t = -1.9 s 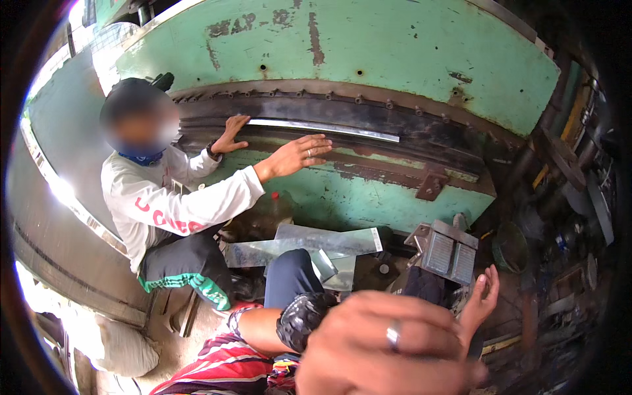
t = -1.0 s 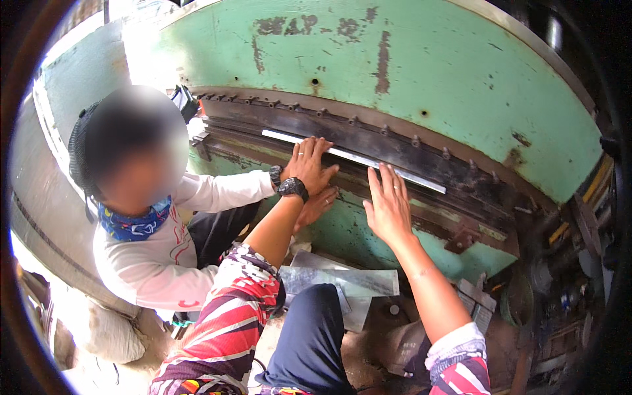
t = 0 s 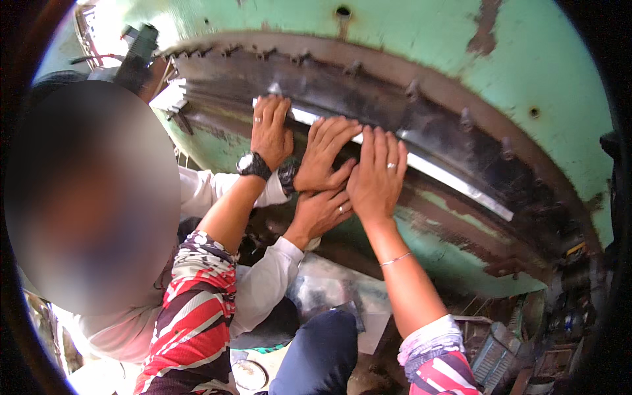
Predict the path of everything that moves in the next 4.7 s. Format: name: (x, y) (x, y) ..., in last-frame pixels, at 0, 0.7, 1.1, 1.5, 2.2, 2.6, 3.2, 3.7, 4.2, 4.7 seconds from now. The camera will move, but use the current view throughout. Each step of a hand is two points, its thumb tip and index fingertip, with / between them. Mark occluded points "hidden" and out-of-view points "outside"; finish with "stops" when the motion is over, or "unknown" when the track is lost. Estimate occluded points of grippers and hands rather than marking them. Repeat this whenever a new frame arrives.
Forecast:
long bent sheet-metal strip: (395, 153) (405, 140) stops
left hand: (283, 131)/(287, 101) (318, 121)/(318, 97) (394, 291)/(404, 270) (410, 292)/(421, 276) (410, 284)/(413, 276) (410, 284)/(414, 276) (417, 307)/(422, 294) (415, 349)/(425, 331) (397, 352)/(412, 338) (386, 343)/(392, 332)
right hand: (361, 162)/(369, 129) (408, 347)/(451, 326) (412, 379)/(451, 359) (430, 382)/(451, 363) (450, 369)/(463, 352) (459, 371)/(471, 356) (457, 371)/(470, 355) (437, 346)/(445, 327) (438, 369)/(450, 353) (446, 382)/(458, 370)

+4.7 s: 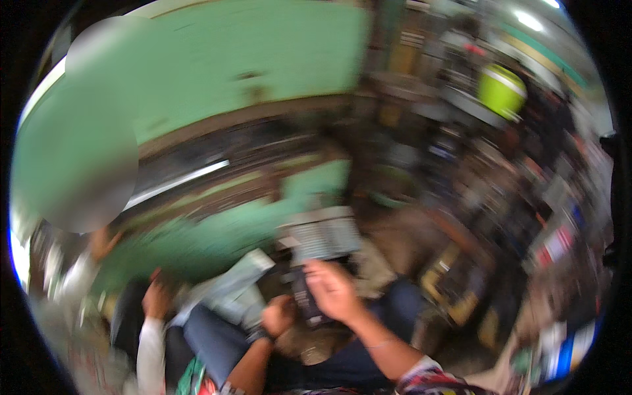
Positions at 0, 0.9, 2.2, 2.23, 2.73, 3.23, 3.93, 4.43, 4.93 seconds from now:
left hand: (291, 307)/(287, 297) (266, 275)/(257, 268) (307, 278)/(304, 270) (309, 278)/(306, 270) (313, 270)/(311, 262) (273, 271)/(271, 265) (279, 277)/(279, 271) (281, 282)/(281, 276) (263, 268)/(262, 262)
right hand: (313, 279)/(310, 264) (383, 271)/(396, 254) (398, 270)/(401, 256) (398, 270)/(401, 256) (403, 271)/(404, 257) (407, 279)/(408, 265) (404, 279)/(405, 265) (405, 277)/(405, 264) (392, 237)/(390, 256)

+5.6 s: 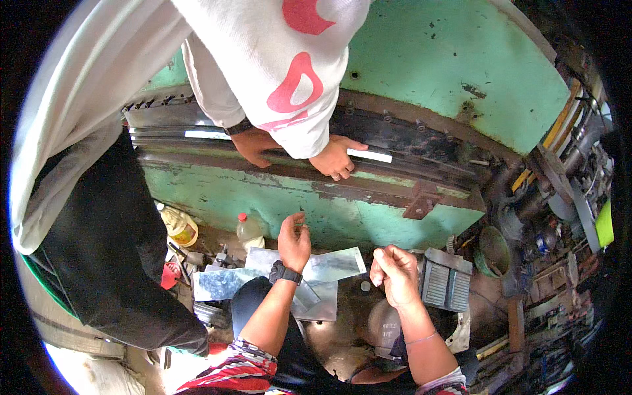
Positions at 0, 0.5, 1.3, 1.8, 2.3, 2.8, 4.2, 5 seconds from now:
left hand: (303, 229)/(302, 215) (300, 191)/(305, 170) (235, 156)/(224, 125) (287, 218)/(272, 202) (298, 219)/(285, 204) stops
right hand: (377, 251)/(379, 266) (458, 270)/(452, 270) (486, 284)/(482, 280) (494, 295)/(494, 292) (484, 301)/(482, 302) (480, 300)/(480, 300) (481, 301)/(477, 301) (478, 303)/(477, 304)

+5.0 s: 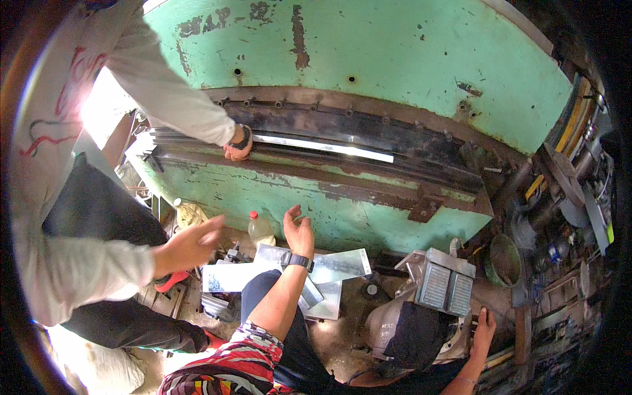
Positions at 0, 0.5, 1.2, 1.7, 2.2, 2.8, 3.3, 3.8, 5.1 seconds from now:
long bent sheet-metal strip: (311, 145) (311, 145) (308, 142) (309, 143) (311, 144) (313, 139) (313, 132) (325, 144) (351, 280)
left hand: (306, 220)/(297, 206) (300, 216)/(293, 204) (317, 145)/(313, 144) (311, 148)/(313, 147) (313, 147)/(313, 146) (316, 143)/(314, 140) (317, 135)/(319, 132) (335, 135)/(335, 138) (326, 265)/(319, 252)
right hand: (485, 310)/(484, 312) (465, 310)/(473, 299) (411, 320)/(433, 301) (407, 324)/(427, 304) (406, 324)/(426, 304) (406, 323)/(426, 304) (406, 322)/(425, 304) (407, 319)/(426, 301) (336, 267)/(368, 238)

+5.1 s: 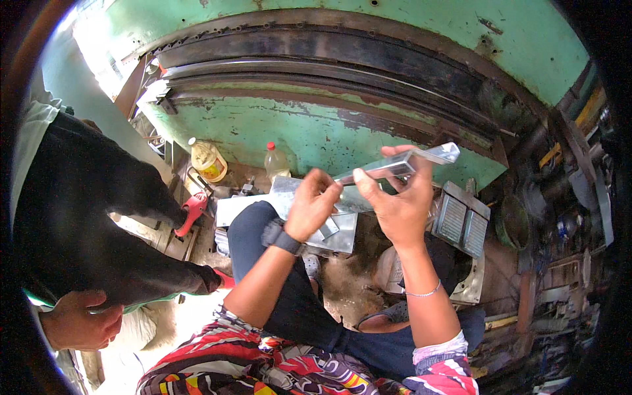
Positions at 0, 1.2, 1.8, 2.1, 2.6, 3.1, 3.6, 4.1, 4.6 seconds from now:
long bent sheet-metal strip: (380, 169) (338, 155) (342, 140) (346, 140) (355, 118) stops
short bent sheet-metal piece: (327, 227) (336, 213) (492, 126) (493, 59) (426, 8) (372, 8) stops
left hand: (346, 184)/(338, 174) (342, 176)/(338, 141) (369, 191)/(325, 125) (375, 188)/(328, 117) (406, 152)/(342, 68) (416, 146)/(345, 66) (415, 137)/(346, 64) stops
right hand: (359, 175)/(391, 150) (327, 224)/(348, 209) (510, 154)/(535, 87) (536, 119)/outside (478, 71)/outside (434, 58)/outside (438, 55)/outside (439, 57)/outside (444, 57)/outside

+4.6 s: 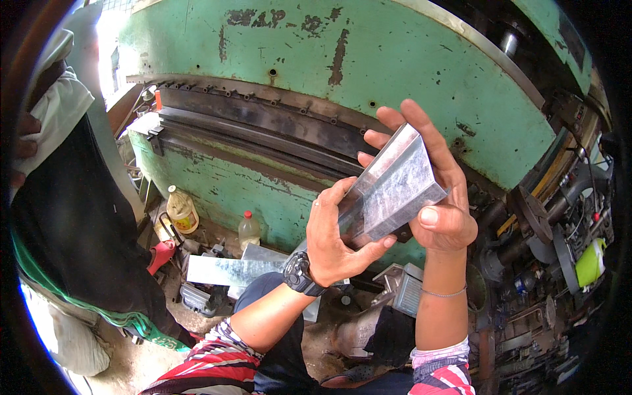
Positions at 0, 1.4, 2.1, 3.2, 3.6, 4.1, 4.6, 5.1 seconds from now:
long bent sheet-metal strip: (347, 221) (347, 222) (341, 209) (341, 184) (342, 181) (325, 173) (331, 178) (339, 186)
short bent sheet-metal piece: (394, 185) (394, 186) (379, 167) (371, 144) (373, 143) (348, 130) (357, 137) (372, 146)
left hand: (390, 240)/(350, 177) (382, 239)/(346, 177) (369, 216)/(341, 166) (365, 188)/(335, 147) (367, 187)/(338, 145) (352, 173)/(320, 138) (355, 182)/(324, 143) (367, 192)/(334, 151)
right hand: (428, 214)/(402, 104) (423, 215)/(398, 104) (375, 220)/(373, 197) (377, 178)/(365, 180) (383, 178)/(369, 179) (392, 187)/(376, 180) (368, 179)/(361, 167) (364, 190)/(360, 182)

